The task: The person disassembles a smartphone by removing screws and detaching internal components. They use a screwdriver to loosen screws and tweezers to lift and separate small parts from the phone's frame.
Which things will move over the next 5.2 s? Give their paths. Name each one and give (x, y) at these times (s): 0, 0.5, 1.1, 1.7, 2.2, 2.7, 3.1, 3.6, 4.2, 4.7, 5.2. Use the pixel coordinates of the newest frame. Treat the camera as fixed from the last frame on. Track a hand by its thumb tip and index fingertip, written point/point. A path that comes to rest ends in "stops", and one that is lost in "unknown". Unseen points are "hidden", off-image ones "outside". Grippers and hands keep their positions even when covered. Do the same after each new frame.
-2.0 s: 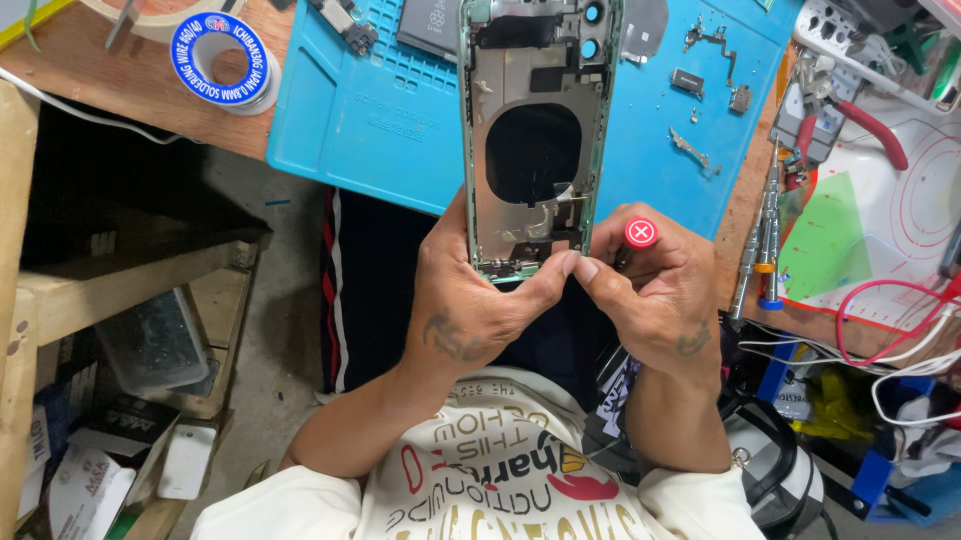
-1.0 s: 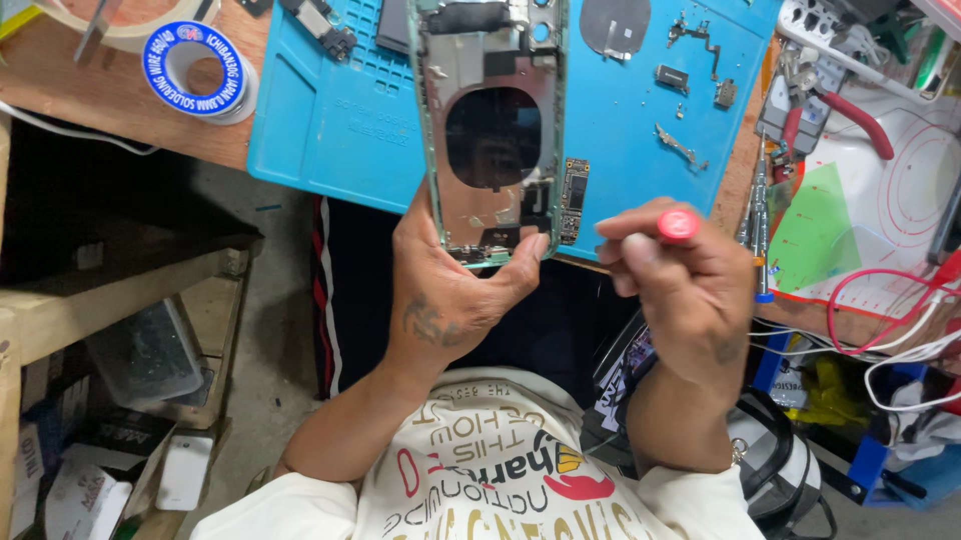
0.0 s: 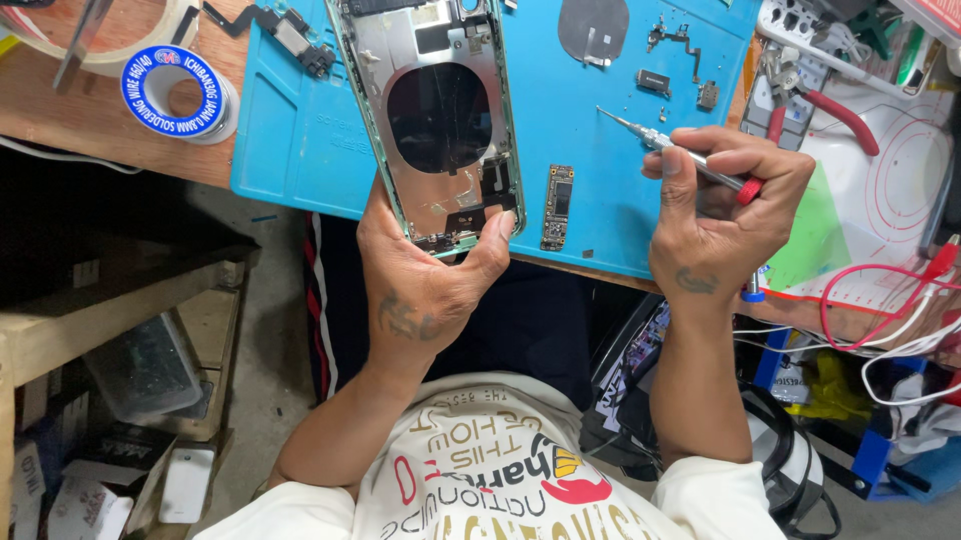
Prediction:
mint green smartphone housing: (437, 108) (436, 112) (448, 119) stops
red-capped precision screwdriver: (685, 156) (709, 195) (630, 273) (626, 270) (625, 271) (625, 270) (598, 284) (581, 285) (576, 284) (580, 289) (592, 287)
right hand: (674, 148)/(727, 167) (716, 193)/(773, 199) (638, 274)/(717, 270) (629, 275)/(708, 265) (628, 272)/(707, 266) (627, 270)/(701, 269) (596, 281)/(669, 277) (584, 297)/(649, 257) (586, 258)/(641, 244) (583, 273)/(650, 260) (595, 273)/(664, 264)

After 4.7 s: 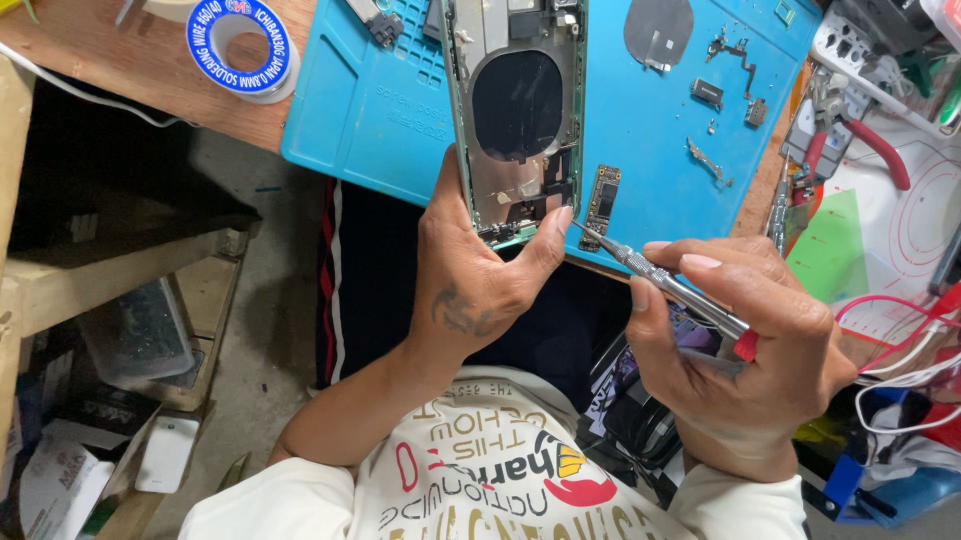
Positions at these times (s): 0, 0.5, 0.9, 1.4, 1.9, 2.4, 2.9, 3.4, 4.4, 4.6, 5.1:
red-capped precision screwdriver: (670, 287) (677, 286) (686, 286) (751, 291) (754, 268) (781, 255) (758, 244) stops
blue-capped precision screwdriver: (781, 219) (781, 219) (781, 219) (781, 219) (781, 219) (781, 219) (780, 250) (860, 298) (696, 275) stops
left hand: (566, 213)/(526, 157) (550, 214)/(523, 151) (552, 214)/(525, 154) (552, 212)/(532, 152) (551, 212)/(528, 154) (554, 208)/(523, 141) (556, 207)/(526, 140) (548, 205)/(520, 142) (559, 220)/(534, 158) stops
right hand: (635, 271)/(716, 264) (646, 273)/(728, 270) (657, 275)/(749, 269) (714, 285)/(812, 283) (732, 272)/(760, 280) (745, 274)/(764, 281) (778, 300)/(802, 285) (861, 321)/(871, 318) (657, 270)/(753, 270) stops

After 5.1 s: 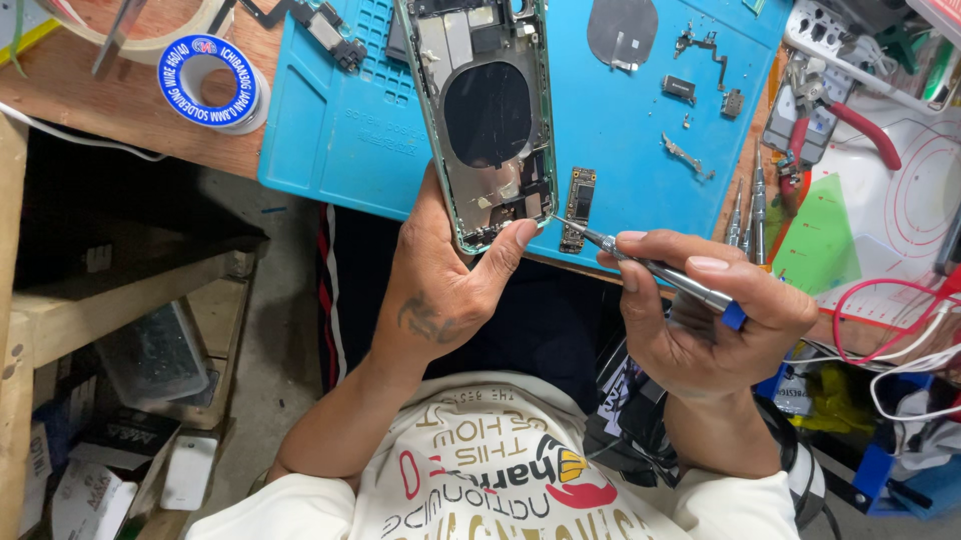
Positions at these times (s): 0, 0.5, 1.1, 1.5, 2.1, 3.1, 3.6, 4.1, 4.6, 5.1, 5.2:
mint green smartphone housing: (486, 111) (486, 114) (485, 113) (483, 107) (475, 105) (482, 110) (482, 108) (479, 108) (483, 112) (473, 91) (474, 88)
blue-capped precision screwdriver: (655, 268) (649, 265) (641, 264) (655, 258) (653, 260) (648, 265) (745, 255) (710, 253) (737, 258) (745, 258) (746, 258)
left hand: (529, 225)/(504, 171) (528, 225)/(501, 161) (528, 223)/(499, 157) (533, 216)/(503, 150) (526, 214)/(502, 154) (533, 215)/(507, 158) (537, 231)/(504, 165) (483, 223)/(492, 193) (453, 201)/(481, 208) (453, 190)/(474, 136) (452, 182)/(472, 124)
right hand: (632, 269)/(718, 257) (621, 264)/(708, 253) (590, 272)/(688, 243) (596, 258)/(694, 237) (588, 257)/(681, 241) (598, 259)/(671, 235) (733, 259)/(776, 271) (704, 260)/(731, 262) (731, 262)/(747, 257) (718, 272)/(746, 250) (717, 273)/(747, 248)

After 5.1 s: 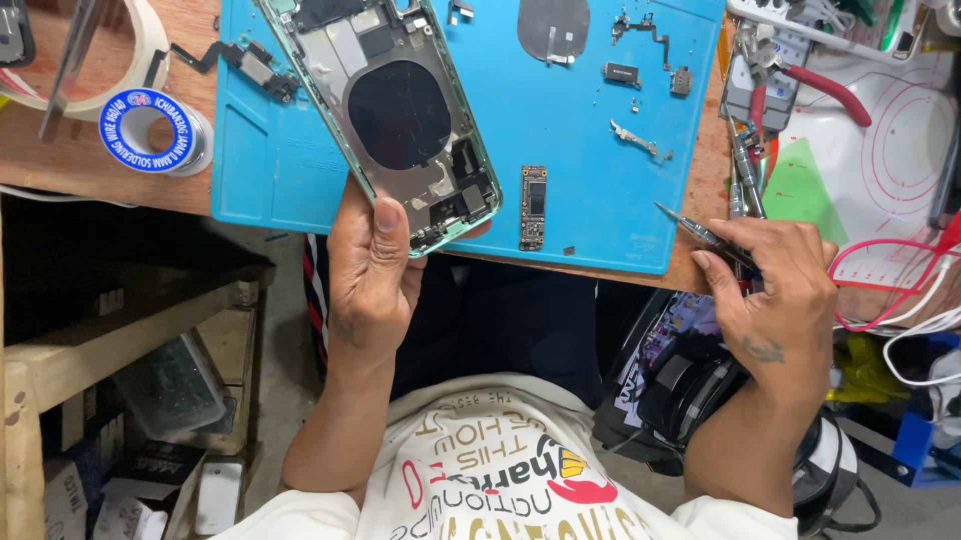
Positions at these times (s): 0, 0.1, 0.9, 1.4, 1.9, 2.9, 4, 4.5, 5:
mint green smartphone housing: (396, 112) (397, 110) (411, 95) (421, 102) (427, 104) (423, 106) (420, 111) (411, 108) (411, 113)
left hand: (387, 208)/(409, 155) (385, 201)/(405, 143) (367, 173)/(414, 125) (373, 170)/(424, 121) (385, 174)/(441, 145) (382, 177)/(429, 141) (375, 186)/(426, 148) (368, 187)/(411, 137) (372, 193)/(418, 145)
right hand: (694, 258)/(719, 233) (693, 258)/(719, 231) (622, 434)/(613, 392) (542, 456)/(536, 411) (505, 466)/(504, 425) (534, 477)/(538, 447) (700, 176)/(710, 159) (660, 108)/(662, 83) (635, 93)/(640, 67)

